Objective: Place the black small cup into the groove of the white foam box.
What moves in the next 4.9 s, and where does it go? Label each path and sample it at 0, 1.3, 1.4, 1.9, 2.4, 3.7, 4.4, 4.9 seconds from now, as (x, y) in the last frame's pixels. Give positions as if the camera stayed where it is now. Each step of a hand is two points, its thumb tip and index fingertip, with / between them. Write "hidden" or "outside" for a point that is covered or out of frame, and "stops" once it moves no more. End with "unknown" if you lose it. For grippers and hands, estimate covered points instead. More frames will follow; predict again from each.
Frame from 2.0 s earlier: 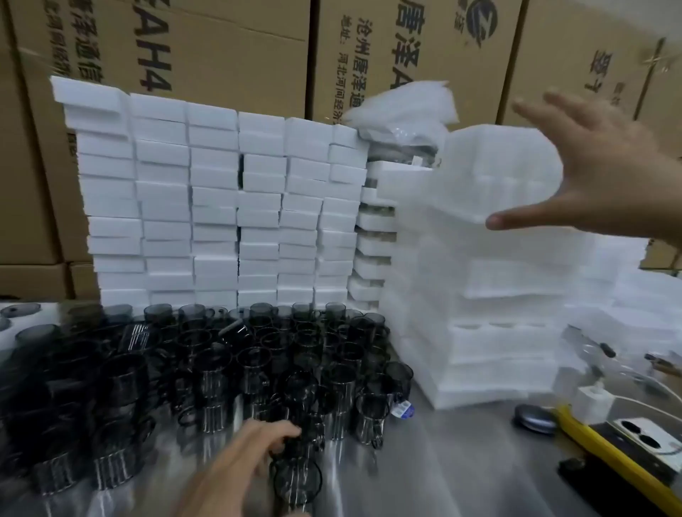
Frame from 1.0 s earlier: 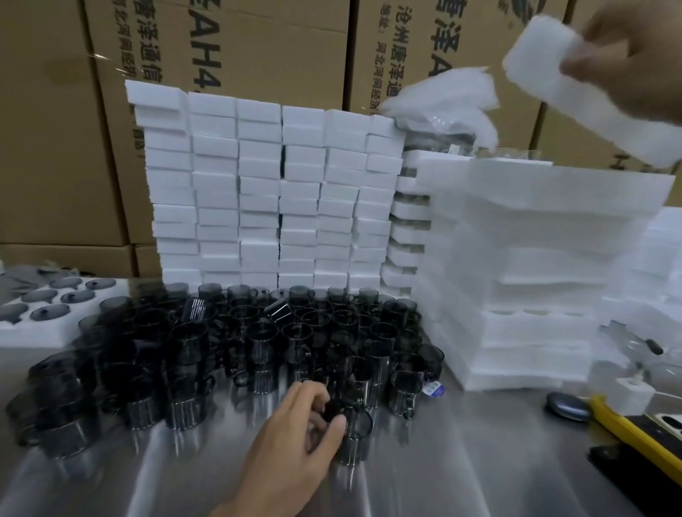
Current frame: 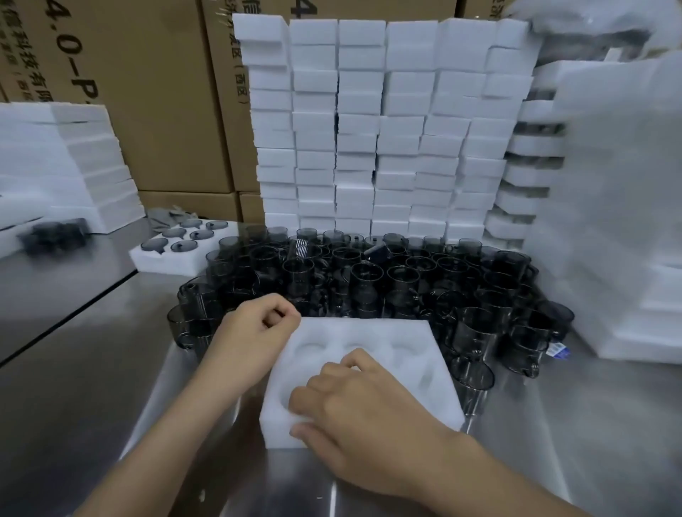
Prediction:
white foam tray with six grooves: (360, 378) (360, 394) stops
small smoky black glass cup: (475, 332) (398, 319) (387, 320) (382, 303) (400, 291) (396, 297) (391, 300) (393, 311)
left hand: (298, 314)/(303, 321) (385, 349)/(395, 280) (390, 349)/(397, 291) (381, 316)/(378, 267) (391, 336)/(386, 259) (385, 320)/(381, 267) (387, 327)/(383, 278) (386, 330)/(384, 288)
right hand: (293, 418)/(309, 412) (403, 334)/(413, 336) (406, 336)/(402, 332) (410, 319)/(421, 303) (427, 302)/(427, 329) (400, 326)/(412, 274) (404, 328)/(413, 275) (408, 327)/(405, 285)

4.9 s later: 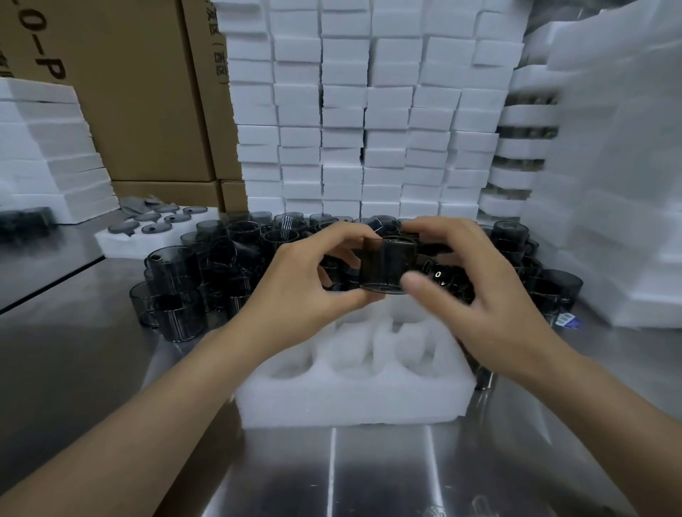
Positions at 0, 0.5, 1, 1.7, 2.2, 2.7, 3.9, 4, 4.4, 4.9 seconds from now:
small smoky black glass cup: (388, 263) (398, 282) (413, 322) (423, 344) (422, 358) stops
small smoky black glass cup: hidden (487, 361) (487, 361) (487, 361) (487, 361) (488, 362) (388, 246) (386, 244) (386, 253) (385, 253)
left hand: (381, 288)/(377, 239) (401, 319)/(392, 273) (425, 337)/(420, 330) (443, 356)/(437, 314) (419, 419)/(441, 312) (407, 327)/(425, 304) (388, 276)/(373, 210) (386, 275)/(371, 209) (354, 221)/(379, 256) (366, 227)/(382, 260)
right hand: (406, 277)/(401, 232) (417, 261)/(407, 274) (455, 234)/(434, 245) (455, 230)/(447, 244) (439, 293)/(440, 300) (457, 339)/(448, 338) (423, 274)/(410, 218) (417, 279)/(411, 219) (406, 280)/(406, 230) (412, 265)/(395, 240)

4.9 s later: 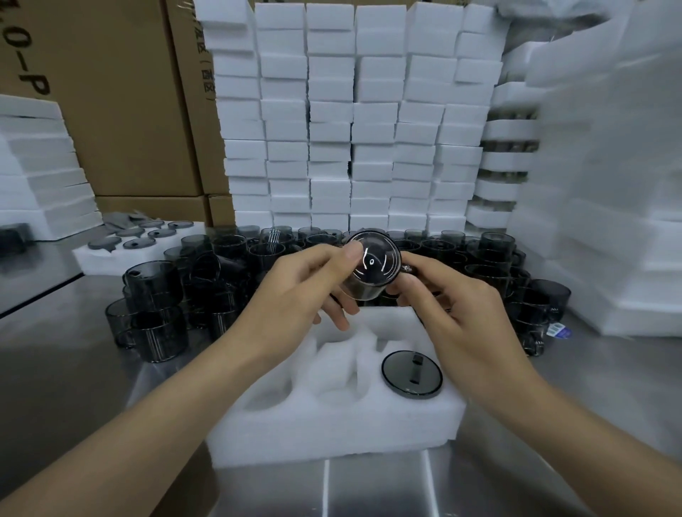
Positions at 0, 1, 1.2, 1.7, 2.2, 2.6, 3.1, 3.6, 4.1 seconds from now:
small smoky black glass cup: (371, 263) (378, 254) (366, 249) (374, 274) (384, 288) (389, 310) (389, 320) (397, 333) (397, 333)
left hand: (351, 238)/(369, 271) (379, 291)/(364, 243) (372, 288)/(361, 254) (374, 273)/(366, 233) (375, 313)/(372, 247) (365, 306)/(378, 272) (375, 312)/(379, 286) (383, 337)/(392, 303) (387, 357)/(409, 337)
right hand: (399, 276)/(382, 251) (392, 283)/(409, 226) (392, 287)/(393, 248) (393, 298)/(392, 243) (387, 301)/(388, 247) (404, 315)/(380, 272) (395, 319)/(378, 276) (457, 254)/(445, 243) (423, 308)/(431, 301)

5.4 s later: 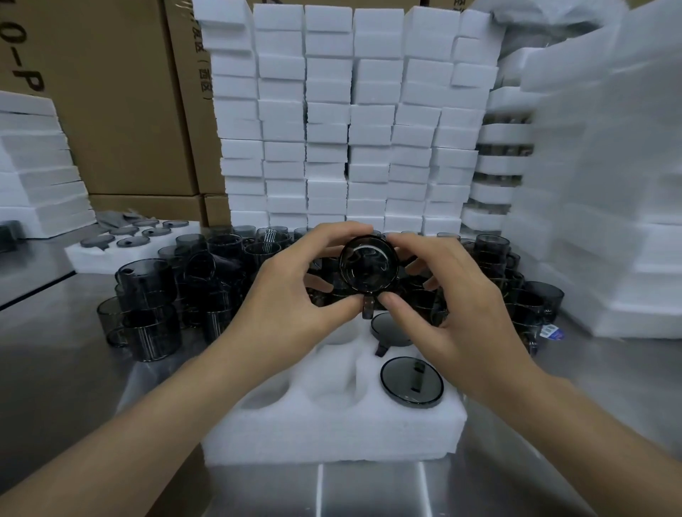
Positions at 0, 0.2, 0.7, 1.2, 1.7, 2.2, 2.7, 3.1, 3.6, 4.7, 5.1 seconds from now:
small smoky black glass cup: (369, 264) (367, 265) (373, 257) (381, 266) (373, 273) (392, 271) (371, 283) (357, 279) (341, 355) (348, 369) (349, 374)
left hand: (363, 300)/(369, 231) (359, 299)/(368, 230) (366, 291)/(361, 222) (343, 248)/(364, 249) (373, 275)/(361, 244) (352, 292)/(375, 247) (360, 283)/(379, 264) (351, 275)/(374, 258) (360, 387)/(339, 334) (373, 397)/(356, 356) (396, 395)/(408, 316)
right hand: (390, 295)/(393, 238) (386, 299)/(390, 238) (391, 295)/(398, 230) (400, 273)/(378, 277) (368, 312)/(391, 255) (385, 305)/(402, 251) (366, 323)/(380, 254) (372, 314)/(379, 255) (433, 297)/(408, 260) (393, 320)/(385, 326) (441, 269)/(429, 268)

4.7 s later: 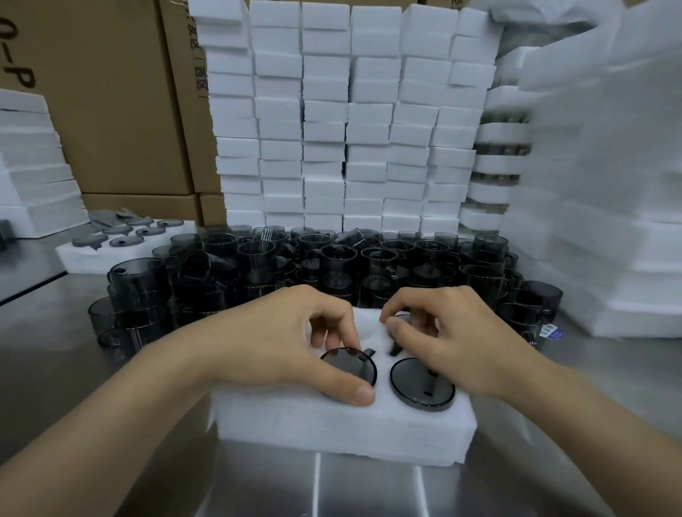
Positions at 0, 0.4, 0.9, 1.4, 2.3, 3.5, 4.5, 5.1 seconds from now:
small smoky black glass cup: (482, 282) (482, 282) (473, 278) (466, 256) (375, 275) (381, 302) (368, 272) (377, 300)
left hand: (373, 399)/(355, 357) (397, 396)/(408, 316) (343, 294)/(345, 289) (344, 313)/(345, 313) (381, 309)/(371, 249) (372, 327)/(382, 269) (348, 261)/(366, 261) (373, 292)/(383, 260)
right hand: (392, 319)/(384, 326) (441, 268)/(429, 267) (455, 276)/(460, 264) (450, 262)/(451, 263) (381, 310)/(390, 235) (381, 291)/(378, 288) (375, 308)/(381, 242) (359, 340)/(361, 265)

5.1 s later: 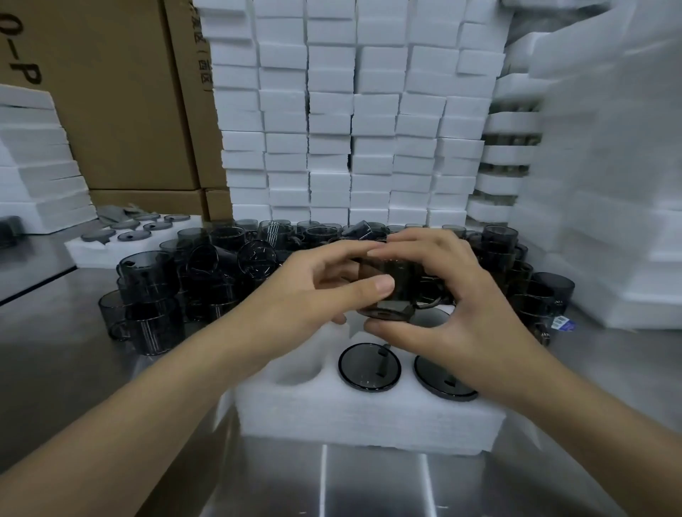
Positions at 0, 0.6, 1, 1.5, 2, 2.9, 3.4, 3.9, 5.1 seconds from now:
small smoky black glass cup: (390, 288) (284, 344) (296, 346) (295, 353) (293, 354) (304, 368) stops
left hand: (384, 282)/(392, 250) (279, 379)/(306, 319) (304, 394)/(294, 325) (322, 342)/(328, 330) (297, 359)/(324, 322) (391, 294)/(397, 245) (389, 274)/(361, 305) (364, 290)/(319, 316) (360, 276)/(333, 282)
right hand: (369, 330)/(371, 255) (398, 292)/(375, 258) (395, 292)/(373, 258) (390, 294)/(371, 261) (394, 292)/(372, 258) (390, 291)/(373, 263) (503, 214)/(472, 230) (435, 282)/(421, 283) (397, 281)/(380, 250)

